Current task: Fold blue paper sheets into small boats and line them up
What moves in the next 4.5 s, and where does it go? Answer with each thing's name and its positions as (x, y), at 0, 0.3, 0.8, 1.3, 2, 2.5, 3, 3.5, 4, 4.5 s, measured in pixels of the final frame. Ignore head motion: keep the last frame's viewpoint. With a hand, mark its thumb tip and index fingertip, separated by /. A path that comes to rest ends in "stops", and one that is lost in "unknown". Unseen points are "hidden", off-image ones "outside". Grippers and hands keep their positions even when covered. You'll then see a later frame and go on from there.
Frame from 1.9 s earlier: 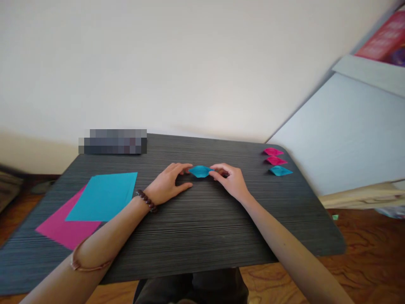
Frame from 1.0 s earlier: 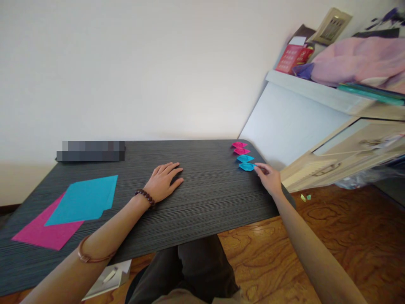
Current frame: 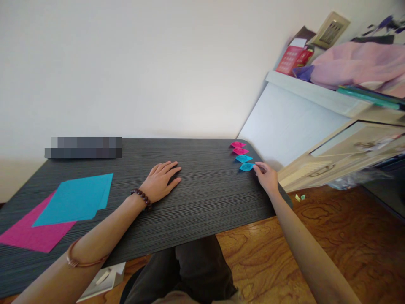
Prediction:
blue paper sheet: (78, 198) (78, 198) (78, 198) (78, 198) (78, 198) (78, 198) (78, 198) (78, 198) (85, 197) (89, 181)
right hand: (256, 166)/(256, 164) (258, 166)/(257, 165) (255, 168)/(257, 166) (221, 174)/(222, 171) (186, 178)/(184, 173) (159, 179)/(157, 171) stops

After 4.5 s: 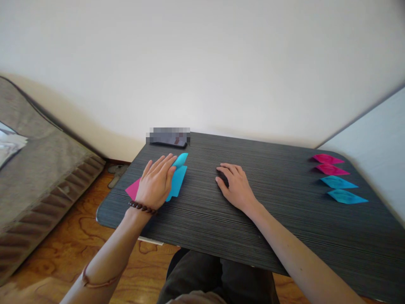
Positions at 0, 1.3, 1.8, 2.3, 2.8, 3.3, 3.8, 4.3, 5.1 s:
blue paper sheet: (173, 168) (238, 167) (238, 166) (241, 169) (239, 169) stops
left hand: (174, 169)/(177, 157) (229, 169)/(226, 168) (230, 165)/(226, 163) (228, 170)/(229, 166) (221, 169)/(229, 164) (220, 167)/(228, 168) (223, 172)/(228, 170) (223, 173)/(228, 171) (221, 169)/(227, 170)
right hand: (219, 178)/(217, 169) (243, 169)/(245, 165) (246, 168)/(246, 167) (245, 175)/(238, 169) (250, 179)/(236, 169) (250, 183)/(233, 176) (249, 182)/(232, 179) stops

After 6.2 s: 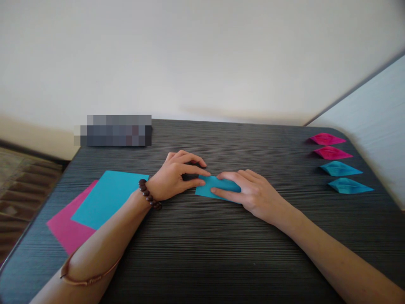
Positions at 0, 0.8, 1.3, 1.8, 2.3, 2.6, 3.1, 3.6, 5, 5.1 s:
left hand: (204, 182)/(210, 176) (202, 183)/(211, 177) (203, 184)/(208, 177) (203, 185)/(208, 179) (203, 185)/(207, 179) (203, 184)/(207, 178) (203, 184)/(207, 176) (203, 184)/(207, 175) (212, 177)/(214, 181) (212, 177)/(213, 181)
right hand: (229, 193)/(212, 192) (229, 193)/(213, 191) (240, 192)/(218, 186) (220, 174)/(213, 176) (215, 178)/(210, 178) (219, 177)/(215, 178) (232, 179)/(226, 179) (243, 182)/(237, 182) (221, 179)/(221, 182) (222, 180)/(221, 183)

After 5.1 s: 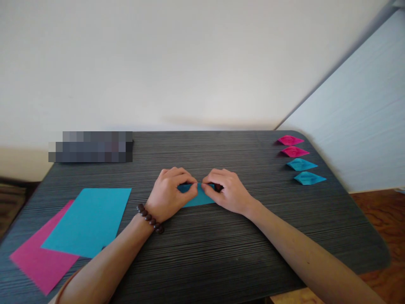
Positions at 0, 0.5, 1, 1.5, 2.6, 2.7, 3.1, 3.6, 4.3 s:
blue paper sheet: (197, 194) (206, 193) (202, 192) (199, 192) (196, 187) stops
left hand: (195, 184)/(196, 187) (187, 184)/(189, 187) (193, 183)/(195, 182) (193, 183)/(193, 188) (189, 184)/(199, 177) (189, 184)/(200, 177) (186, 184)/(200, 177) stops
right hand: (204, 186)/(204, 189) (216, 183)/(215, 186) (212, 184)/(213, 188) (219, 183)/(213, 185) (215, 186)/(203, 178) (214, 186)/(202, 179) (215, 188)/(201, 181) stops

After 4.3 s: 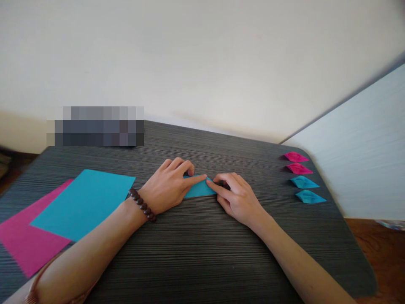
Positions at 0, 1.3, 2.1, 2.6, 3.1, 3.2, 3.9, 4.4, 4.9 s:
left hand: (191, 183)/(207, 177) (208, 185)/(207, 178) (209, 186)/(207, 178) (209, 186)/(207, 178) (208, 185)/(204, 174) (208, 184)/(201, 175) (208, 185)/(200, 177) (209, 185)/(204, 175) (201, 176)/(202, 177)
right hand: (220, 193)/(206, 183) (217, 185)/(208, 181) (232, 193)/(221, 188) (235, 196)/(225, 192) (232, 195)/(220, 189) (228, 191)/(217, 183) (216, 187)/(207, 179) (231, 196)/(220, 190) (216, 190)/(213, 180)

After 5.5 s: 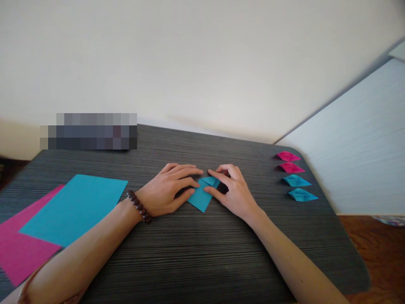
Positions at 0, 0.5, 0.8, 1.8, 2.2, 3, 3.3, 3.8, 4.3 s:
blue paper sheet: (202, 192) (202, 181) (200, 178) stops
right hand: (207, 189)/(209, 171) (202, 202)/(203, 175) (208, 194)/(205, 188) (209, 185)/(215, 187) (213, 183)/(216, 187) (212, 183)/(216, 185) (211, 183)/(215, 184) (212, 185)/(215, 182) (221, 185)/(217, 181)

